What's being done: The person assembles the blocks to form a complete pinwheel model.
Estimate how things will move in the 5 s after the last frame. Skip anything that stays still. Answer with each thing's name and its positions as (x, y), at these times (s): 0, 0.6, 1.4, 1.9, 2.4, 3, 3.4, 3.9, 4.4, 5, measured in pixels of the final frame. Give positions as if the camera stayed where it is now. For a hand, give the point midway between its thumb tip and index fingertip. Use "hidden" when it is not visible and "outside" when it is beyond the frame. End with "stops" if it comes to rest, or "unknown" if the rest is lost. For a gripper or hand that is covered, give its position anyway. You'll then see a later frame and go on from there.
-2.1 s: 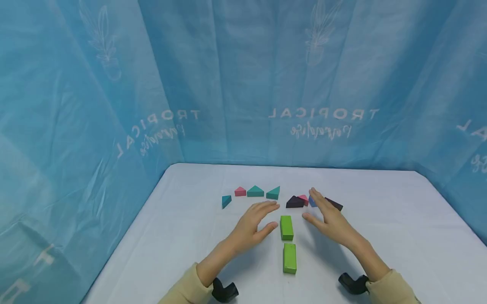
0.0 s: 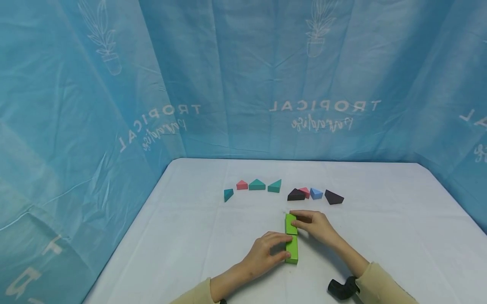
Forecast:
light blue triangular block: (316, 193) (316, 193) (316, 193) (316, 193) (314, 193) (308, 189) (293, 201) (289, 208) (290, 209) (287, 214)
right hand: (285, 217) (284, 219) (309, 192) (311, 189) (308, 191) (302, 187) (286, 199) (283, 204) (283, 204) (281, 211)

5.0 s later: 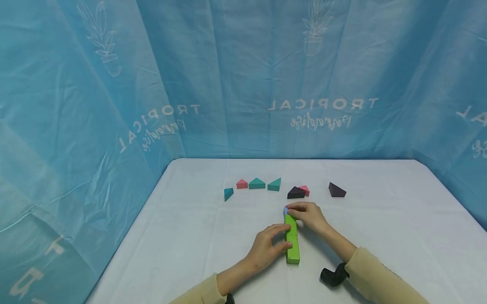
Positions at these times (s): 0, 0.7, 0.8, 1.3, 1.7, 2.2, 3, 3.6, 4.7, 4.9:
dark brown triangular block: (336, 191) (336, 191) (336, 191) (335, 191) (337, 189) (336, 188) (310, 190) (297, 202) (293, 208) (294, 210)
right hand: (281, 209) (317, 176) (323, 175) (329, 183) (327, 186) (327, 187) (303, 189) (289, 201) stops

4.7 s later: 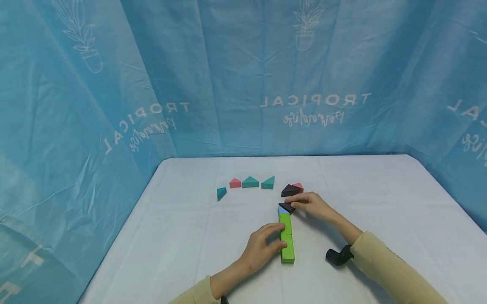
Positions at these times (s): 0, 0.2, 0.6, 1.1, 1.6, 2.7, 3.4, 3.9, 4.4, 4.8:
right hand: (283, 202) (282, 203) (283, 202) (296, 180) (295, 186) (295, 182) (297, 178) (295, 180) stops

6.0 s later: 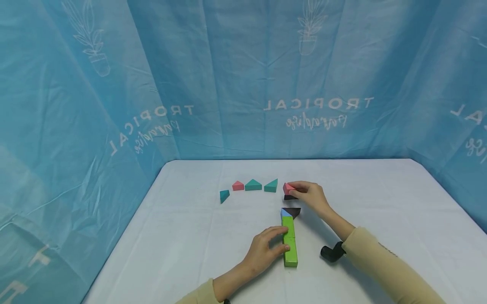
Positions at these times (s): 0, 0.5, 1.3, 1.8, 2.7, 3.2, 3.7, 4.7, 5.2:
pink triangular block: (288, 188) (283, 197) (286, 198) (285, 199) (283, 204) stops
right hand: (284, 188) (279, 196) (281, 197) (280, 195) (278, 201) (279, 201) (279, 202) (288, 187) (292, 183)

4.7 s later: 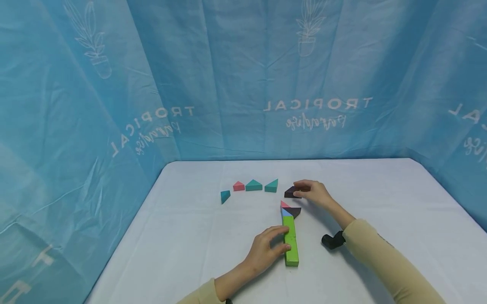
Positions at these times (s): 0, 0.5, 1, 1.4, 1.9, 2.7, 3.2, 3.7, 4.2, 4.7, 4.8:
right hand: (288, 187) (292, 183) (296, 187) (292, 186) (289, 187) (288, 187) (283, 195) (282, 190) (282, 193) stops

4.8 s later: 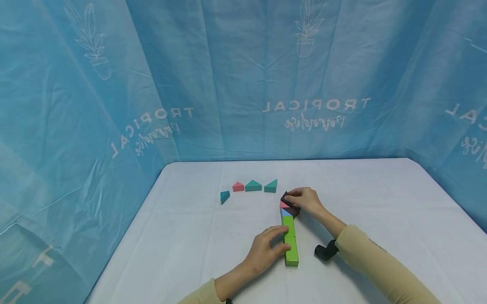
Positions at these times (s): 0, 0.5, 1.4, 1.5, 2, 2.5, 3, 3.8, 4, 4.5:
dark brown triangular block: (286, 199) (285, 199) (286, 199) (286, 199) (286, 199) (286, 199) (286, 199) (286, 199) (286, 198) (290, 189)
right hand: (281, 195) (281, 196) (285, 190) (286, 191) (286, 190) (286, 188) (282, 188) (280, 193) (280, 191) (285, 182)

